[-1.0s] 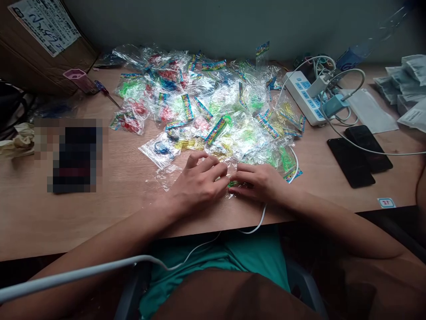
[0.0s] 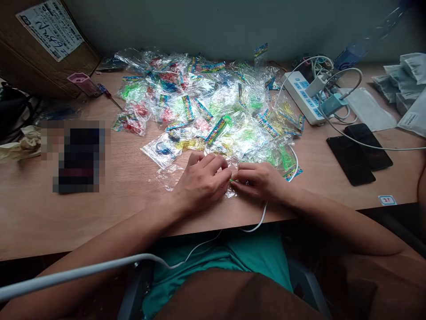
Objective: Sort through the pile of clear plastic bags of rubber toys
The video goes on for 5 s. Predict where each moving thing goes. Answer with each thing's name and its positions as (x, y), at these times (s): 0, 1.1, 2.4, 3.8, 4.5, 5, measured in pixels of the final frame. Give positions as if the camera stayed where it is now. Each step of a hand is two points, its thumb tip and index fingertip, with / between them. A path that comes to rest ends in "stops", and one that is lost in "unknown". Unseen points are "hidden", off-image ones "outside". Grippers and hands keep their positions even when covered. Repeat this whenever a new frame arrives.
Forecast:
clear bag with green rubber toy: (231, 181) (228, 184) (229, 185) (227, 179) (229, 172) (232, 170)
left hand: (229, 177)/(224, 179) (224, 186)/(222, 184) (225, 181)/(220, 182) (201, 153)/(201, 134) (199, 142)/(199, 147) (205, 152)/(206, 162)
right hand: (233, 183)/(234, 186) (234, 191)/(232, 185) (229, 189)/(235, 183) (231, 177)/(239, 179) (231, 172)/(241, 176) (235, 172)/(241, 175)

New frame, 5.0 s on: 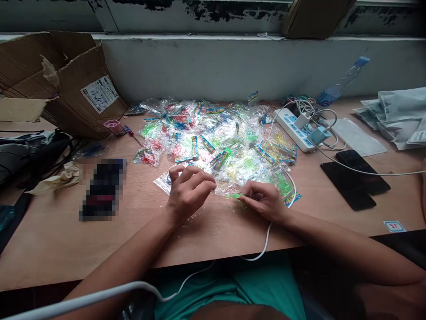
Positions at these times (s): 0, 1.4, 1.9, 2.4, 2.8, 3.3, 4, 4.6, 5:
clear bag with green rubber toy: (236, 196) (250, 183) (251, 188) (252, 189) (253, 189) (256, 186) (255, 186) (258, 184) (259, 183)
left hand: (211, 181)/(213, 191) (225, 206)/(233, 186) (231, 214)/(236, 176) (228, 203)/(239, 201) (229, 205)/(232, 173) (227, 202)/(232, 172) (227, 206)/(234, 175) (225, 207)/(239, 191) (222, 202)/(236, 192)
right hand: (238, 199)/(245, 202) (254, 176)/(254, 184) (252, 182)/(247, 188) (254, 180)/(248, 184) (254, 179)/(248, 184) (257, 175)/(251, 179) (258, 176)/(252, 180) (261, 173)/(255, 178) (263, 170)/(257, 176)

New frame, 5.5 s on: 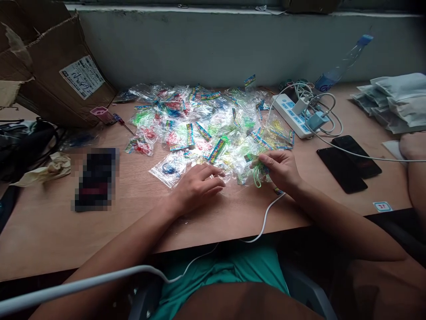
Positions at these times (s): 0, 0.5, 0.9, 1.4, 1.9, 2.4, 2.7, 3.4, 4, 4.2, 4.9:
clear bag with green rubber toy: (257, 171) (255, 169) (256, 169) (254, 177) (254, 176) (253, 172) (254, 171) (262, 160) (253, 174) stops
left hand: (221, 185)/(221, 186) (219, 186)/(227, 191) (220, 186)/(228, 186) (227, 192)/(241, 179) (226, 201)/(243, 184) (224, 199)/(241, 180) (224, 201)/(240, 183) (226, 205)/(240, 186) (235, 210)/(232, 202) (237, 221)/(233, 203) (234, 206)/(230, 198)
right hand: (259, 156)/(255, 163) (259, 155)/(255, 161) (259, 155)/(255, 162) (254, 164)/(248, 171) (254, 164)/(250, 171) (257, 160)/(246, 171) (258, 159)/(247, 171) (269, 145)/(263, 156) (262, 160)/(257, 171) (266, 155)/(259, 167) (263, 156)/(255, 168)

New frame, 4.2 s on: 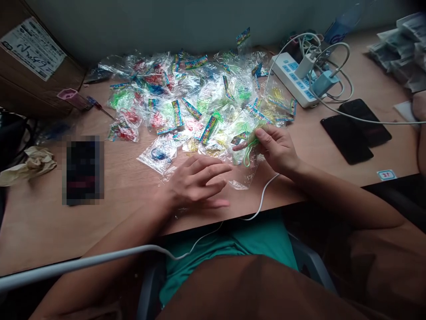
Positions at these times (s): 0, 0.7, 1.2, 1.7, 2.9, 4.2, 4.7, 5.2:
clear bag with green rubber toy: (250, 151) (248, 151) (253, 147) (247, 151) (248, 157) (209, 217) (205, 201) (205, 195)
left hand: (231, 203)/(226, 186) (228, 188)/(223, 181) (229, 196)/(228, 175) (222, 176)/(221, 175) (212, 166)/(231, 159) (186, 147)/(192, 147) (184, 145)/(191, 136) (194, 151)/(198, 140)
right hand: (260, 130)/(253, 145) (257, 131)/(248, 147) (258, 127)/(250, 140) (253, 135)/(246, 147) (252, 140)/(244, 152) (206, 214)/(202, 210) (207, 193)/(198, 193) (210, 185)/(199, 187)

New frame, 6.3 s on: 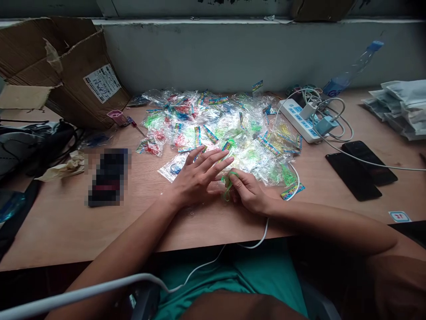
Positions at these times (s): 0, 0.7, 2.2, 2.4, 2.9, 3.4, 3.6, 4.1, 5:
clear bag with green rubber toy: (228, 183) (222, 193) (221, 198) (223, 195) (219, 187) (224, 186) (245, 173) (240, 172) (233, 179)
left hand: (224, 186)/(235, 161) (219, 174)/(222, 151) (223, 176)/(225, 165) (225, 178)/(228, 169) (219, 175)/(227, 161) (212, 172)/(219, 156) (212, 169)/(216, 156) (213, 174)/(216, 158) (214, 183)/(220, 164)
right hand: (230, 177)/(232, 190) (225, 192)/(212, 196) (224, 198)/(205, 190) (227, 195)/(208, 190) (224, 187)/(217, 197) (231, 186)/(215, 184) (247, 173)/(235, 171) (241, 169)/(239, 156) (232, 178)/(232, 175)

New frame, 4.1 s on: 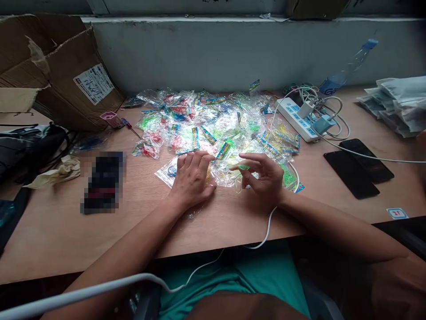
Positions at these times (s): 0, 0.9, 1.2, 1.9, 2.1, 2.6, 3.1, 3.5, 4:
clear bag with green rubber toy: (240, 174) (233, 182) (236, 176) (233, 185) (241, 180) (232, 184) (232, 186) (232, 187) (232, 195)
left hand: (212, 177)/(215, 160) (213, 186)/(219, 166) (213, 185)/(217, 164) (215, 189)/(223, 170) (216, 186)/(222, 167) (216, 187)/(223, 167) (219, 188)/(225, 169) (219, 189)/(226, 168) (228, 199)/(232, 174)
right hand: (240, 172)/(239, 158) (232, 180)/(232, 178) (236, 174)/(233, 175) (227, 180)/(229, 179) (234, 175)/(239, 180) (231, 181)/(231, 181) (225, 182)/(219, 179) (222, 181)/(228, 180) (219, 189)/(224, 176)

